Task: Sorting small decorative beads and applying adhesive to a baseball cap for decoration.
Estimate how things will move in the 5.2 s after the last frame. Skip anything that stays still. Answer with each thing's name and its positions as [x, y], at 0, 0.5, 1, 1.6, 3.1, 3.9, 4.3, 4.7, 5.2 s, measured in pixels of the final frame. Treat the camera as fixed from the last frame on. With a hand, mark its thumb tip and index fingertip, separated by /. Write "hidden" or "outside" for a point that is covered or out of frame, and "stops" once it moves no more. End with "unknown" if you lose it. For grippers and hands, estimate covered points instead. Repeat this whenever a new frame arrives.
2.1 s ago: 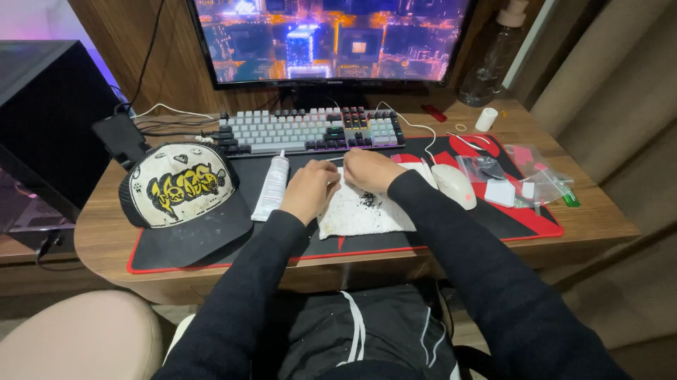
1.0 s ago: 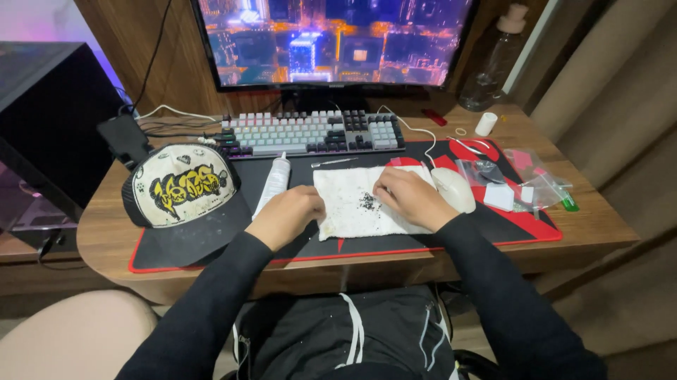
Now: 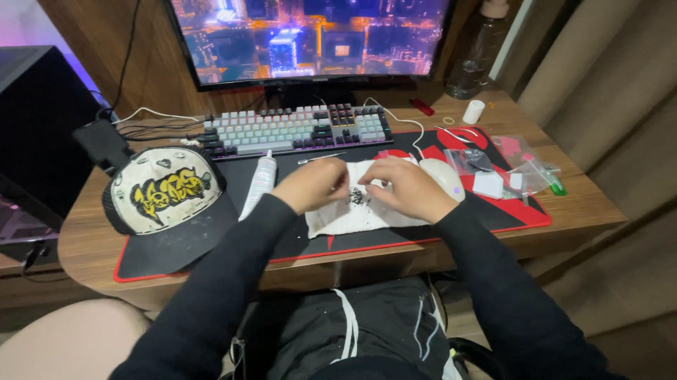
white cloth: [358, 209] [378, 188] [369, 195] [369, 195] [369, 195] [361, 197] [370, 196] [371, 192] [362, 188]
left hand: [347, 189]/[342, 185] [336, 186]/[336, 178] [298, 245]/[299, 233] [329, 318]/[326, 300] [332, 200]/[339, 197] [325, 222]/[302, 221] [318, 303]/[315, 313] outside outside
right hand: [367, 187]/[361, 186] [347, 234]/[343, 234] [336, 228]/[342, 233] [330, 296]/[333, 297] [362, 292]/[357, 293] [415, 210]/[430, 212] [419, 215]/[429, 210] [419, 211]/[427, 212] [408, 207]/[418, 203]

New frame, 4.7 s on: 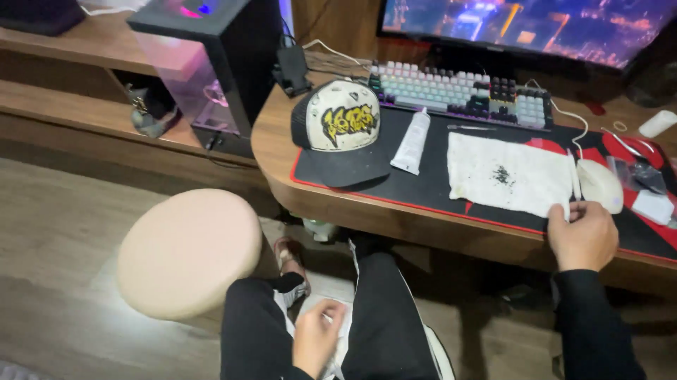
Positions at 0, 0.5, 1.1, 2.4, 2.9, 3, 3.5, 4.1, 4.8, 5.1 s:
white cloth: [510, 175] [504, 168] [504, 171] [470, 200] [350, 287] [345, 291] [338, 278] [340, 277] [349, 267] [352, 274]
left hand: [341, 309]/[343, 312] [314, 313]/[317, 313] [425, 225]/[416, 216] [447, 171]/[438, 169] [313, 262]/[308, 262] [314, 270]/[308, 269] [317, 265]/[307, 266] [314, 274]/[307, 276] [322, 259]/[315, 259] [330, 262]/[323, 259]
right hand: [562, 208]/[569, 212] [552, 201]/[563, 200] [552, 206]/[566, 205] [508, 196]/[507, 179] [383, 280]/[379, 257] [371, 281]/[368, 261] [354, 277]/[361, 271] [357, 277]/[365, 276] [369, 266]/[375, 267] [390, 266]/[391, 263]

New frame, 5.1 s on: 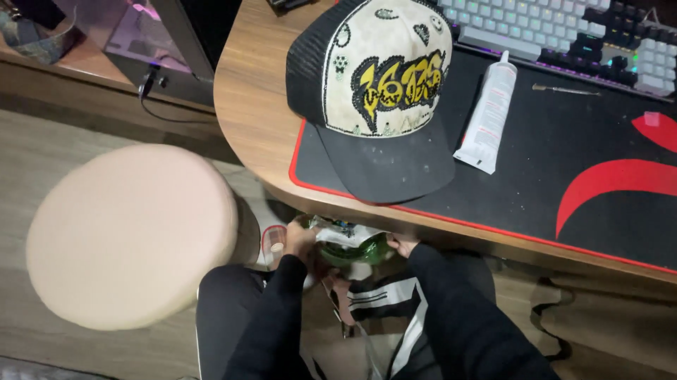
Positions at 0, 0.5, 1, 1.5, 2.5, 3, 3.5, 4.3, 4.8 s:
white cloth: [347, 232] [347, 233] [346, 226] [347, 224] [432, 327] [622, 199] [583, 228] stops
left hand: [323, 223]/[314, 217] [317, 224]/[318, 222] [308, 219]/[308, 217] [310, 211]/[305, 202] [398, 337]/[386, 300] [586, 197]/[606, 149] [525, 216]/[513, 191] [529, 209]/[515, 194] [550, 177]/[530, 164]
right hand: [388, 221]/[388, 217] [385, 233]/[388, 227] [381, 224]/[385, 229] [390, 220]/[387, 229] [489, 280]/[487, 258] outside [645, 225]/[643, 204] [641, 224]/[638, 209] [648, 191]/[652, 180]

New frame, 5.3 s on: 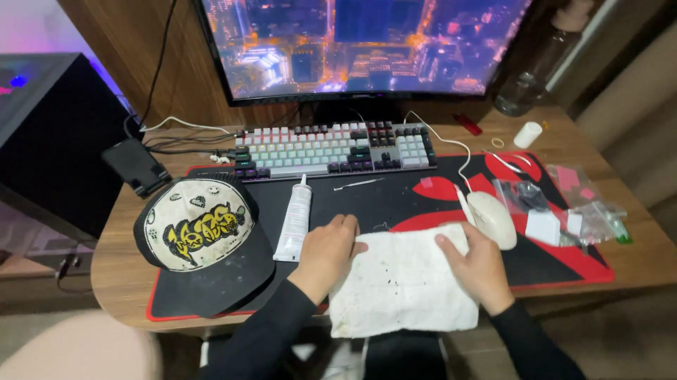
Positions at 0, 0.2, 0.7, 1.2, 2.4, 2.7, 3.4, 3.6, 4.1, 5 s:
white cloth: [402, 282] [406, 279] [387, 249] [392, 238] [389, 246] [378, 244] [381, 260] stops
left hand: [363, 246]/[352, 239] [367, 242]/[353, 234] [332, 204]/[332, 201] [326, 239]/[342, 193] [333, 237]/[330, 243] [335, 244]/[333, 252] [342, 235]/[341, 234] [330, 244]/[329, 239] [290, 232]/[284, 210] [296, 234]/[284, 219]
right hand: [438, 238]/[444, 232] [437, 228]/[442, 222] [414, 202]/[422, 189] [424, 214]/[428, 196] [437, 239]/[437, 224] [419, 246]/[427, 218] [415, 245]/[422, 215] [412, 248]/[419, 216] [411, 251]/[421, 219] [522, 216]/[556, 218]

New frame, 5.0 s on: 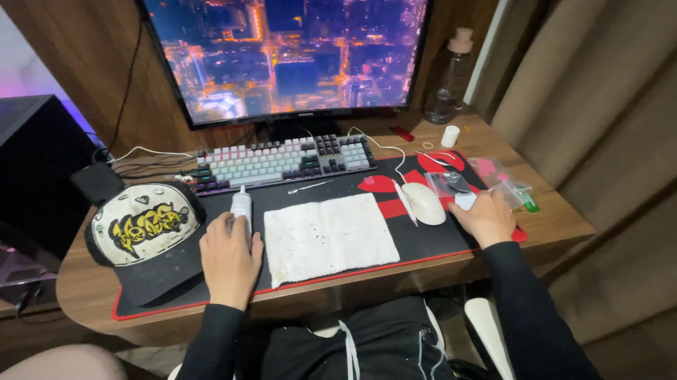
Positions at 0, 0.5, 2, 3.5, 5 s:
white glue tube: [241, 211] [218, 226] stops
small white square tray: [465, 201] [484, 200] [296, 230] hidden hidden
clear zip bag of black beads: [450, 184] [450, 184] [450, 184] [332, 215] [334, 251]
left hand: [254, 236]/[243, 223] [271, 230]/[269, 222] [307, 260]/[287, 206] [303, 206]/[314, 208] [324, 218]/[330, 211]
right hand: [449, 204]/[479, 205] [479, 209]/[491, 204] [409, 183]/[404, 163] [329, 223]/[318, 216] [339, 215]/[338, 215]

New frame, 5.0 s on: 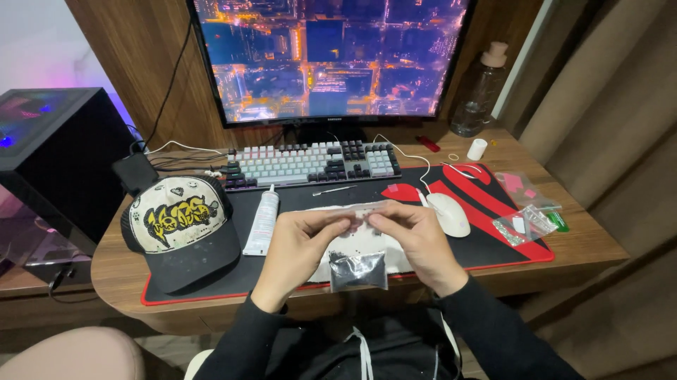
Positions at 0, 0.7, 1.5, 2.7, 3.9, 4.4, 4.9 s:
clear zip bag of black beads: [358, 253] [337, 233] [368, 237] [362, 251] [364, 252] [358, 249] [387, 266]
left hand: [353, 219]/[360, 213] [338, 215]/[339, 208] [378, 239]/[372, 219] [364, 242]/[368, 228] [366, 244]/[358, 255] [342, 247]/[322, 255] [403, 311]/[395, 268]
right hand: [367, 218]/[365, 218] [355, 254]/[391, 170] [366, 214]/[365, 225] [360, 231]/[361, 242] [365, 237]/[369, 250] [384, 243]/[389, 251] [400, 246]/[405, 260]

